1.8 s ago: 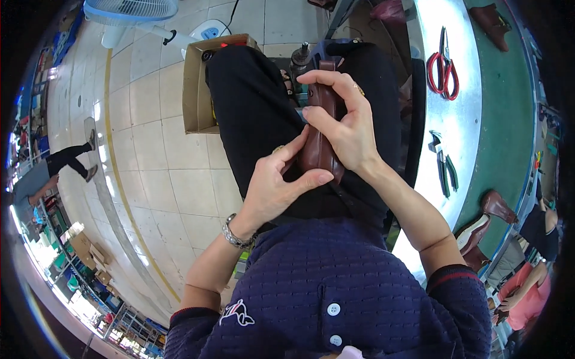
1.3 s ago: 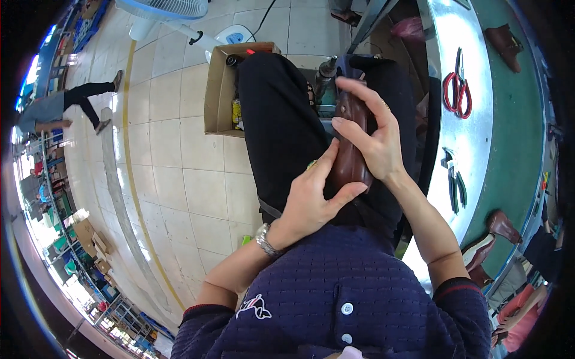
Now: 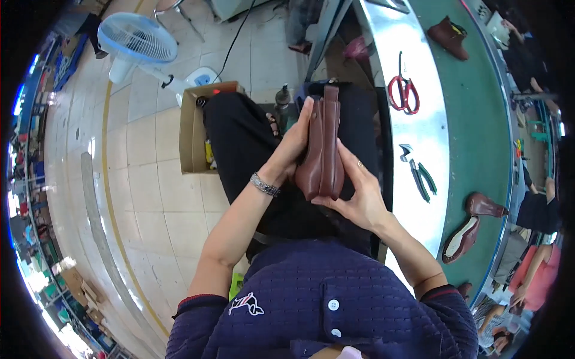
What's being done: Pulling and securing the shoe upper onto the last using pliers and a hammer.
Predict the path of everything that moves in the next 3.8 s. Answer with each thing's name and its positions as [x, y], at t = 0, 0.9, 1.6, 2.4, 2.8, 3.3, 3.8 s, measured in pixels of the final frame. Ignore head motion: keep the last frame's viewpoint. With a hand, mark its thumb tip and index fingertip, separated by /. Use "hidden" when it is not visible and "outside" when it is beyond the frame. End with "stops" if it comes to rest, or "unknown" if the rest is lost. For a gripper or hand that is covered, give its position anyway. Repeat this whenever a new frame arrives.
brown leather ankle boot: [322, 151] [382, 60] [373, 117] [311, 203] [314, 195] [319, 192] [314, 191]
left hand: [302, 101]/[332, 117] outside/[376, 22] [377, 56]/[398, 85] [335, 184]/[329, 163] [334, 163]/[332, 155] [329, 157]/[328, 158] [353, 186]/[341, 150]
right hand: [315, 205]/[338, 139] [348, 148]/[395, 57] [382, 126]/[339, 109] [331, 174]/[333, 165] [326, 149]/[327, 147] [319, 136]/[325, 144] [348, 170]/[349, 166]

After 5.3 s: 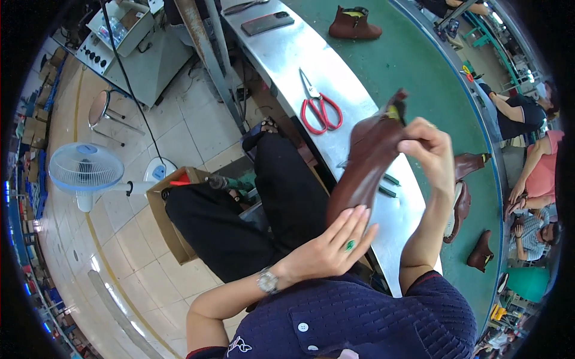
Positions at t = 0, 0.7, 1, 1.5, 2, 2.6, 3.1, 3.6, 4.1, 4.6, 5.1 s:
brown leather ankle boot: [367, 166] [426, 125] [438, 136] stops
brown leather ankle boot: [354, 25] [354, 25] [354, 25] [361, 30] [362, 38] [308, 165] [266, 218] [249, 218] [223, 228] [233, 220] [234, 223]
green-handled lasting pliers: [385, 184] [385, 184] [385, 184] [385, 184] [385, 184] [385, 184] [385, 184] [385, 184] [370, 195] [218, 199] [223, 192]
left hand: [356, 245]/[371, 223] [326, 211]/[330, 177] [307, 174]/[311, 149] [178, 169]/[179, 153] [118, 228]/[116, 211] [302, 231]/[267, 147] [281, 251]/[247, 204] [269, 259]/[227, 212] [208, 220]/[213, 210] [195, 202]/[183, 181] [194, 197]/[193, 184]
right hand: [399, 147]/[402, 144] [440, 109]/[453, 103] [369, 48]/[375, 40] [328, 17]/[346, 11] [367, 21]/[369, 25] [333, 87]/[348, 121] [242, 186]/[246, 185] [322, 172]/[321, 152] [369, 193]/[366, 186] [233, 216]/[226, 181] [241, 212]/[228, 177]

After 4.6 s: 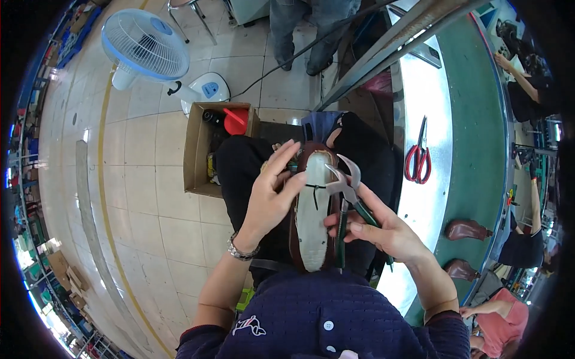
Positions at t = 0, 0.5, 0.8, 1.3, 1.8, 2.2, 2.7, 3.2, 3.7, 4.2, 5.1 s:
brown leather ankle boot: [314, 206] [313, 193] [313, 195] [310, 203] [307, 204] [311, 203] [319, 215] [337, 232] [342, 250] [338, 259] [325, 256]
green-handled lasting pliers: [351, 202] [346, 193] [348, 191] [391, 151] [333, 163] [338, 162] [377, 173] [369, 227] [367, 259] [350, 277] [347, 273]
left hand: [303, 177]/[297, 145] [304, 171]/[309, 156] [312, 157]/[315, 145] [315, 167]/[319, 149] [310, 167]/[314, 149] [309, 185]/[312, 148] [324, 227]/[317, 189] [316, 259]/[315, 200] [348, 230]/[336, 209] [338, 229]/[329, 223] [326, 219]/[322, 216]
right hand: [352, 223]/[347, 179] [344, 215]/[345, 174] [351, 216]/[347, 171] [367, 185]/[395, 128] [348, 193]/[339, 142] [347, 199]/[348, 137] [366, 200]/[375, 154] [336, 268]/[350, 228] [368, 263]/[356, 258] [342, 277]/[354, 294] [336, 267]/[352, 290]

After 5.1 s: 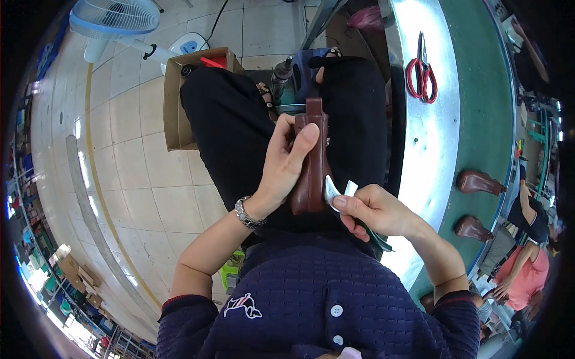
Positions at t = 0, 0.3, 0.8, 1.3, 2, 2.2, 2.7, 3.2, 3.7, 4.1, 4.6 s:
brown leather ankle boot: [311, 166] [316, 175] [312, 156] [312, 179] [312, 185] [296, 151] [271, 120] [245, 116] [257, 125] [261, 119] [265, 126]
green-handled lasting pliers: [350, 208] [353, 207] [357, 199] [346, 218] [423, 154] [426, 162] stops
black tie string: hidden hidden hidden hidden hidden hidden [264, 72] [233, 82] [255, 86] [263, 77] [269, 83]
left hand: [312, 126]/[309, 131] [325, 142]/[314, 141] [314, 115]/[312, 123] [281, 123]/[310, 119] [289, 114]/[329, 150] [279, 89]/[332, 118] [260, 90]/[296, 92] [227, 123]/[229, 109] [266, 133]/[252, 108] [274, 127]/[258, 98] [280, 133]/[264, 101]
right hand: [335, 197]/[359, 233] [338, 204]/[377, 232] [342, 182]/[362, 225] [335, 226]/[356, 234] [403, 167]/[419, 138] [318, 210]/[335, 140] [289, 158]/[310, 114] [297, 98]/[299, 80] [304, 95]/[307, 95] [309, 94]/[311, 91] [305, 94]/[307, 99]

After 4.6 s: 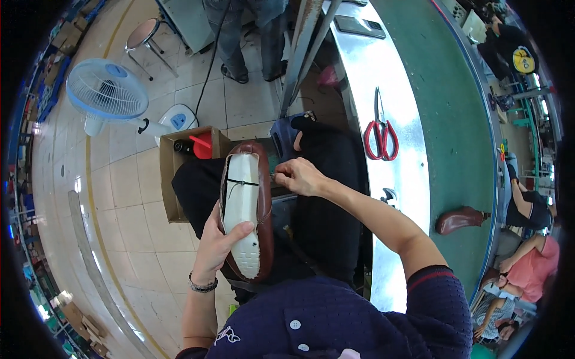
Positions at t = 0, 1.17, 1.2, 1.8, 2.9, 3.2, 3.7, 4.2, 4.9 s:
brown leather ankle boot: [246, 211] [268, 208] [269, 207] [264, 213] [263, 212] [262, 211] [262, 212] [260, 214] [310, 152]
green-handled lasting pliers: [390, 197] [390, 197] [390, 197] [390, 197] [394, 209] [381, 234] [236, 165] [252, 151] [383, 196]
red-handled scissors: [380, 130] [303, 251] [303, 250] [344, 225] [392, 139] stops
black tie string: [241, 183] [256, 181] [257, 181] [255, 183] hidden hidden hidden hidden hidden
left hand: [252, 226]/[240, 195] [257, 200]/[231, 173] [260, 196]/[236, 170] [254, 183]/[234, 158] [226, 164]/[213, 142] [247, 153]/[248, 139] [241, 163]/[241, 138] [253, 207]/[232, 178] [327, 135]/[328, 126]
right hand: [276, 178]/[279, 181] [340, 270]/[303, 271] [336, 263]/[301, 273] [345, 234]/[335, 246] [391, 216]/[405, 202] [389, 221]/[380, 213] [282, 179]/[253, 141] [290, 170]/[274, 115] [374, 204]/[377, 174]

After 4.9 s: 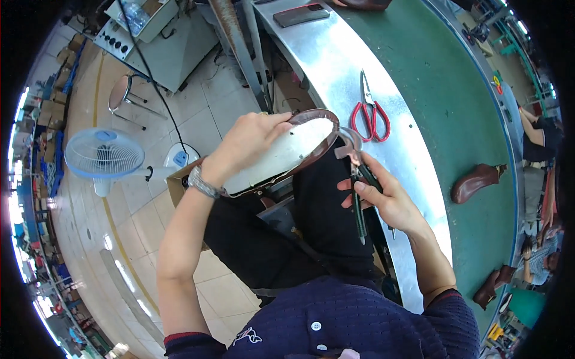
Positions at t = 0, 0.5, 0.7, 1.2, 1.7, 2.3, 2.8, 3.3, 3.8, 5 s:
brown leather ankle boot: [279, 154] [280, 151] [267, 147] [274, 146] [278, 152] [277, 148] [278, 148] [279, 148] [262, 152] [273, 153]
green-handled lasting pliers: [358, 175] [325, 158] [320, 141] [313, 133] [312, 144] [316, 97] [311, 97] [314, 113] [278, 109] [273, 137]
left hand: [291, 132]/[292, 122] [283, 109]/[273, 117] [276, 98]/[262, 115] [298, 160]/[270, 114] [296, 170]/[279, 132] [301, 162]/[285, 129] [300, 162]/[283, 131] [290, 161]/[276, 130] [282, 161]/[265, 136] [266, 175]/[253, 145]
right hand: [358, 184]/[357, 152] [318, 157]/[311, 136] [313, 139]/[307, 117] [324, 151]/[310, 114] [325, 167]/[316, 132] [322, 122]/[318, 82] [318, 118]/[314, 81] [317, 134]/[309, 99] [286, 137]/[274, 96] [297, 162]/[277, 120]

